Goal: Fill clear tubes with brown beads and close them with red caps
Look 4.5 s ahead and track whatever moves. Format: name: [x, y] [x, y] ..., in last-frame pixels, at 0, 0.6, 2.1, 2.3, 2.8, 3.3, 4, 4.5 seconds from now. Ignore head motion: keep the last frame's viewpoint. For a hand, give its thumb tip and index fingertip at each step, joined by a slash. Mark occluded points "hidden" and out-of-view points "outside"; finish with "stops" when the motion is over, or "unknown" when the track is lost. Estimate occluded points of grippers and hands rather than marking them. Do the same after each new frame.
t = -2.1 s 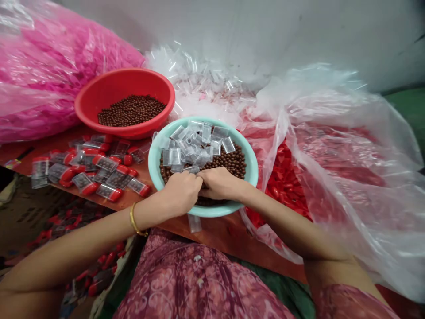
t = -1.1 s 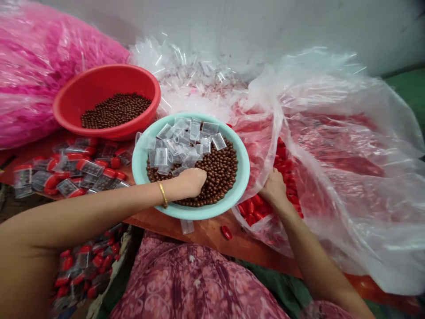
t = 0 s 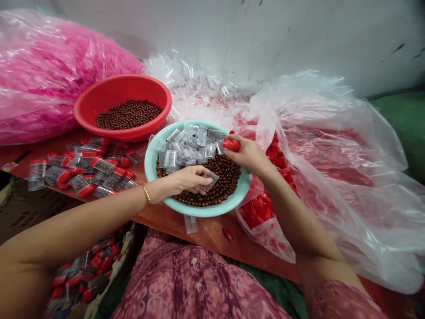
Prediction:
clear plastic tube: [210, 180] [201, 164] [201, 168] [201, 171] [200, 175] [207, 183] [202, 177] [206, 187]
handful of red caps: [231, 144] [224, 153] stops
red cap: hidden [216, 158] [210, 163] [209, 166] [206, 172] [211, 179] [205, 172] [211, 185]
left hand: [215, 182]/[213, 179] [209, 172]/[206, 166] [210, 176]/[205, 175] [209, 181]/[204, 177] [201, 183]/[200, 184] [205, 190]/[203, 191] [203, 188]/[198, 187] [205, 192]/[205, 193]
right hand: [226, 151]/[226, 138] [227, 154]/[224, 143] [216, 171]/[203, 153] [214, 175]/[200, 155] [209, 182]/[199, 160] [213, 189]/[202, 168] [208, 183]/[195, 162] [215, 196]/[205, 172]

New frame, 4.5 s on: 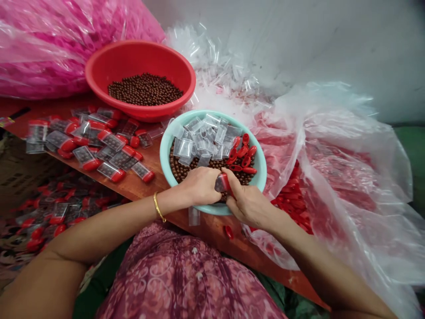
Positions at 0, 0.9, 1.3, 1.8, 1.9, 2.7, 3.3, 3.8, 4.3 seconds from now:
clear plastic tube: hidden hidden hidden [200, 177] [200, 177] [222, 178] [232, 160] [223, 175] [221, 172]
red cap: hidden hidden hidden [237, 167] [235, 166] [247, 163] [261, 179] [243, 163] [236, 161]
left hand: [219, 188]/[217, 189] [219, 190]/[219, 184] [221, 190]/[218, 185] [120, 152]/[109, 146] [157, 157]/[161, 155] [218, 183]/[208, 186] [235, 173]/[237, 165] [231, 188]/[227, 183] [226, 182]/[224, 178]
right hand: [228, 194]/[221, 167] [227, 157]/[209, 147] [258, 157]/[222, 145] [242, 168]/[242, 171] [241, 166]/[239, 169] [252, 163]/[246, 158] [274, 178]/[256, 174] [232, 176]/[228, 167] [232, 168]/[227, 163]

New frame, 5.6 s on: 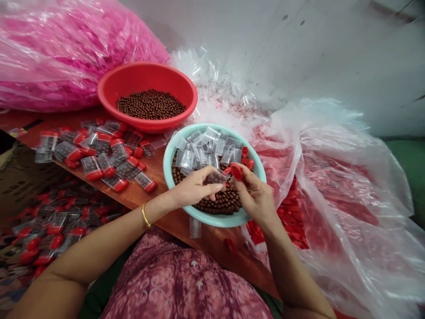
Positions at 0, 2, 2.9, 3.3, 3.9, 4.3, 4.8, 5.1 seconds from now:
clear plastic tube: hidden [204, 180] [220, 188] [224, 187] [233, 180] [229, 178] [216, 176] [219, 185]
red cap: hidden hidden [236, 166] [250, 159] [279, 155] [267, 175] [240, 178] [247, 174]
left hand: [225, 187]/[223, 183] [111, 173]/[101, 171] [214, 189]/[215, 186] [222, 189]/[216, 187] [233, 187]/[233, 184] [232, 188]/[234, 181] [222, 185]/[221, 181] [225, 190]/[223, 188]
right hand: [232, 181]/[228, 166] [220, 187]/[217, 182] [235, 171]/[230, 175] [242, 165]/[236, 167] [261, 159]/[256, 161] [265, 164]/[263, 171] [239, 183]/[232, 176] [228, 182]/[225, 172]

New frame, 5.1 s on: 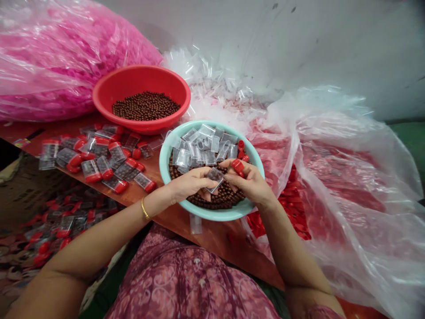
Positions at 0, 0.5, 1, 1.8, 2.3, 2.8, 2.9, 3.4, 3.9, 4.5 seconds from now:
clear plastic tube: [214, 180] [215, 176] [213, 174] [215, 188] [218, 192] [162, 179] [151, 176] [102, 165] stops
red cap: [237, 167] [226, 166] [219, 166] [224, 184] [227, 189] [166, 180] [156, 178] [111, 171] stops
clear plastic tube: hidden hidden hidden hidden hidden [207, 182] [207, 182] [216, 178] [220, 175] [225, 170]
red cap: hidden hidden hidden hidden hidden hidden hidden [231, 157] [243, 149] [247, 148]
left hand: [220, 185]/[219, 183] [218, 184]/[217, 182] [217, 181]/[213, 181] [217, 199]/[210, 197] [217, 199]/[213, 196] [117, 160]/[110, 156] [140, 156]/[135, 150] [214, 183]/[208, 182] [223, 180]/[221, 181] [225, 180]/[231, 173]
right hand: [222, 176]/[220, 167] [229, 165]/[221, 169] [226, 178]/[215, 159] [238, 153]/[208, 156] [235, 147]/[199, 147] [216, 178]/[215, 173] [218, 176]/[217, 175] [232, 165]/[228, 162] [239, 156]/[238, 155] [249, 154]/[243, 154]

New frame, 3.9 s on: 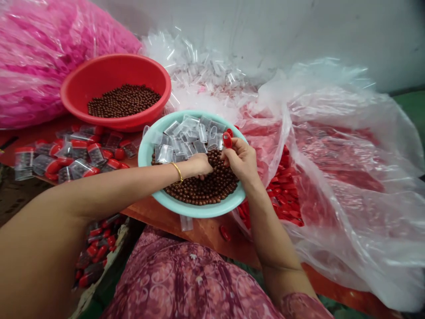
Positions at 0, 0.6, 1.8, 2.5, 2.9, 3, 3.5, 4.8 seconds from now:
clear plastic tube: [206, 169] [209, 164] [194, 166] [196, 166] [196, 165] [196, 165] [197, 166] [190, 171]
red cap: [227, 139] [230, 138] [196, 143] [206, 143] [211, 153] [211, 152] [206, 154] [191, 165]
left hand: [211, 173]/[209, 175] [207, 176]/[213, 167] [194, 185]/[198, 169] [194, 177]/[197, 169] [192, 174]/[196, 166] [193, 175]/[197, 166] [196, 175]/[197, 171] [199, 183]/[194, 181]
right hand: [223, 147]/[222, 146] [232, 145]/[227, 145] [182, 159]/[191, 161] [192, 156]/[196, 160] [197, 163]/[204, 166] [198, 162]/[202, 163] [202, 161]/[199, 160] [202, 137]/[189, 144]

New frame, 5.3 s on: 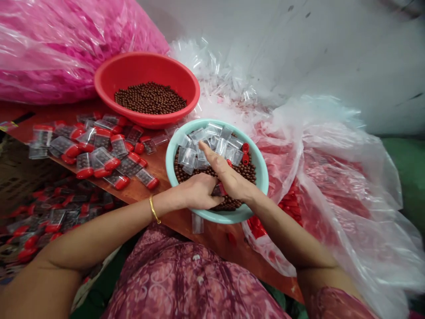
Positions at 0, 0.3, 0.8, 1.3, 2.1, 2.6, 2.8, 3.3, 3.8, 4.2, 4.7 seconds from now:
clear plastic tube: [217, 189] [220, 183] [212, 172] [207, 165] [207, 172] [210, 177] [208, 176] [208, 179] [206, 175] [213, 183] [212, 191]
red cap: [223, 189] [229, 180] [217, 165] [214, 156] [216, 163] [219, 171] [217, 169] [217, 171] [217, 167] [222, 181] [218, 189]
left hand: [223, 198]/[218, 196] [229, 193]/[223, 190] [227, 182]/[225, 175] [210, 173]/[214, 168] [210, 155]/[212, 178] [215, 154]/[212, 185] [213, 152]/[212, 183] [213, 152]/[211, 185] [215, 161]/[211, 181] [224, 195]/[217, 192] [216, 195]/[213, 193]
right hand: [218, 155]/[196, 142] [270, 140]/[229, 140] [226, 173]/[217, 163] [215, 179]/[210, 176] [219, 179]/[216, 180] [223, 165]/[217, 163] [224, 167]/[211, 162] [219, 178]/[210, 161] [247, 166]/[232, 154] [230, 150]/[201, 150] [220, 162]/[197, 149]

